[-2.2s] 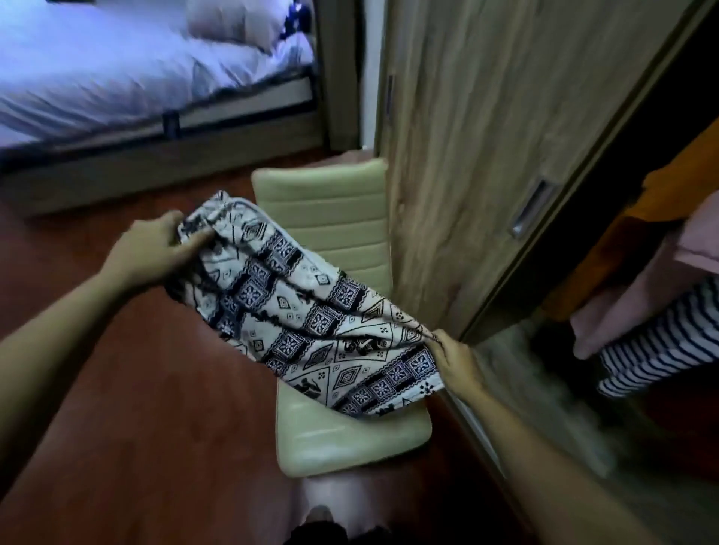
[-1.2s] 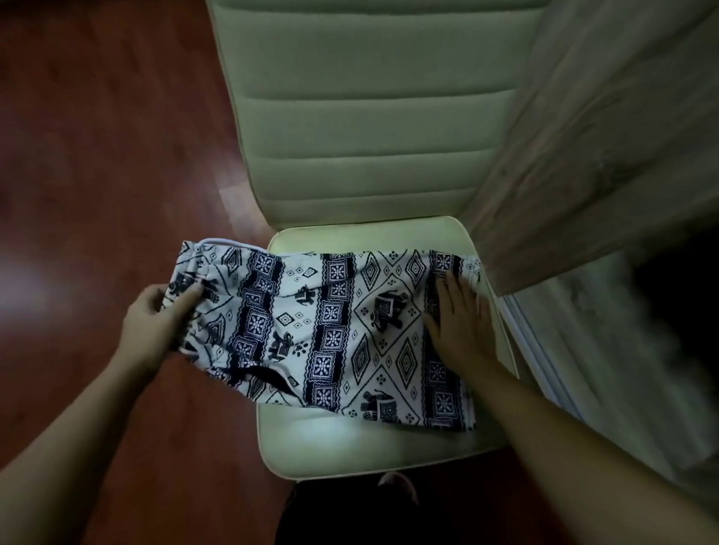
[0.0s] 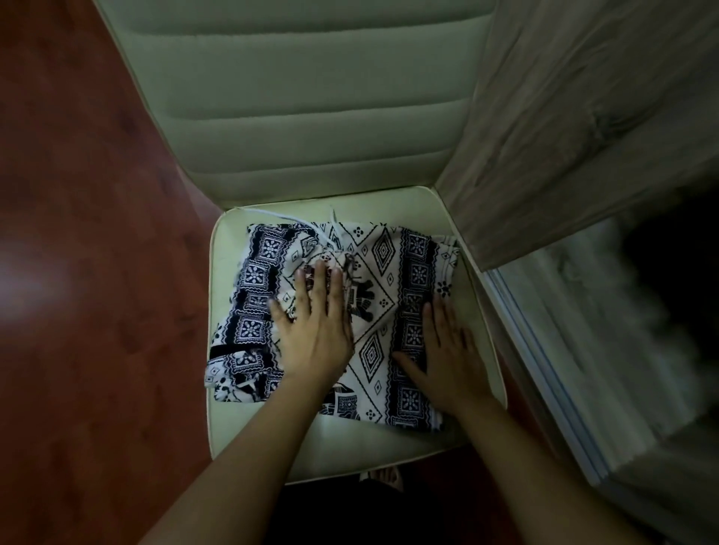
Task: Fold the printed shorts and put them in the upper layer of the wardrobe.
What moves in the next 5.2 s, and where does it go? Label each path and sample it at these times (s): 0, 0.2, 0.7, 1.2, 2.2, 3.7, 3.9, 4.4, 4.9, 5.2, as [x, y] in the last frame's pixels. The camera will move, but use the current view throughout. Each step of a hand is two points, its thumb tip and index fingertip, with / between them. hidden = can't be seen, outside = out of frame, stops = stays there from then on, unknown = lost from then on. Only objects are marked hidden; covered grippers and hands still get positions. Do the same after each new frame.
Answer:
black-and-white elephant print shorts: [343, 324] [339, 324] [338, 326] [327, 302] [321, 301] [341, 315] stops
left hand: [344, 305]/[326, 262] [339, 304]/[320, 261] [279, 288]/[239, 257] [256, 252]/[253, 220] [237, 292]/[223, 302] [302, 253]/[289, 263] [279, 239]/[265, 256] [313, 326]/[297, 286] [302, 334]/[235, 295] [304, 332]/[263, 322]
right hand: [397, 352]/[431, 299] [397, 355]/[434, 301] [394, 359]/[428, 304] [369, 339]/[387, 320] [385, 299]/[384, 301] [370, 289]/[389, 269] [380, 277]/[415, 286] [335, 323]/[356, 281] [379, 325]/[441, 285] [373, 322]/[395, 299]

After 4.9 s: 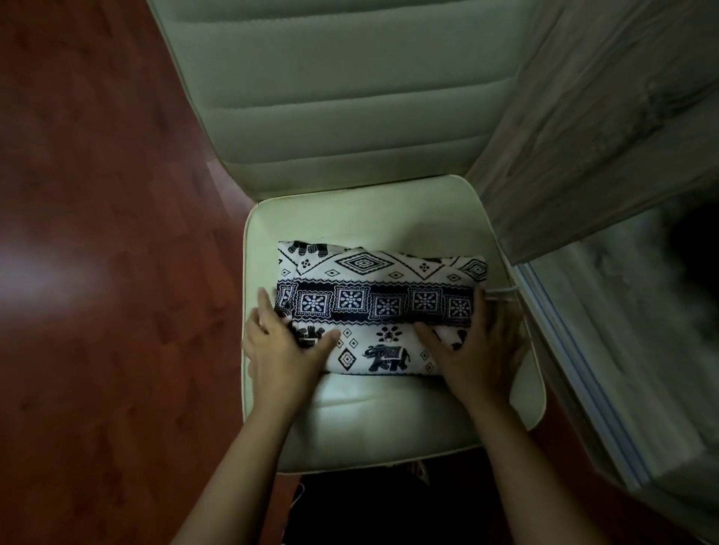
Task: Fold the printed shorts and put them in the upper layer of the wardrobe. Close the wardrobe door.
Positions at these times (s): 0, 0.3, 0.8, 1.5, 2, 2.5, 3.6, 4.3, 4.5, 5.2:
black-and-white elephant print shorts: [380, 311] [375, 308] [374, 310] outside hidden hidden hidden hidden hidden hidden
left hand: [338, 329]/[271, 289] [339, 327]/[298, 316] [340, 325]/[302, 316] outside unknown
right hand: [417, 322]/[481, 281] [411, 318]/[433, 295] [417, 317]/[441, 291] outside unknown

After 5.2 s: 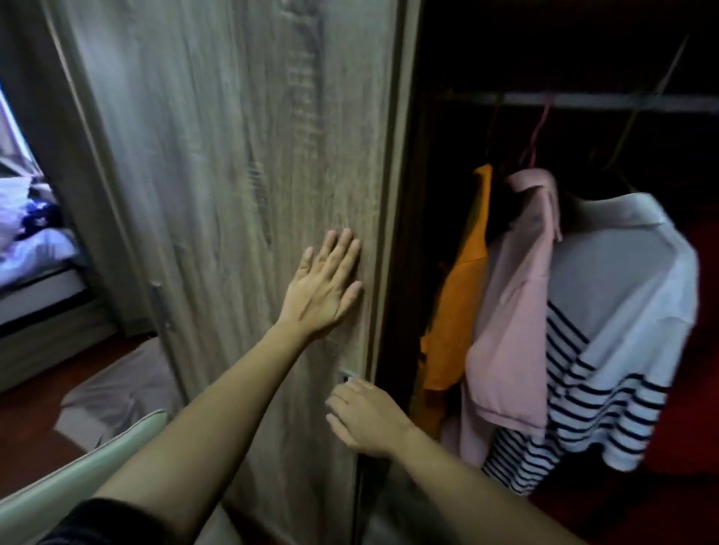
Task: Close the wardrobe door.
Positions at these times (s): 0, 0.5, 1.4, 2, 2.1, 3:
wooden sliding wardrobe door: [253, 247] [277, 271] [501, 288] [678, 328] [705, 335] [623, 363]
left hand: [356, 277]/[349, 235] [369, 281]/[363, 242] outside outside outside outside/[648, 473]
right hand: [326, 426]/[334, 427] [351, 431]/[342, 407] outside/[589, 537] outside outside outside

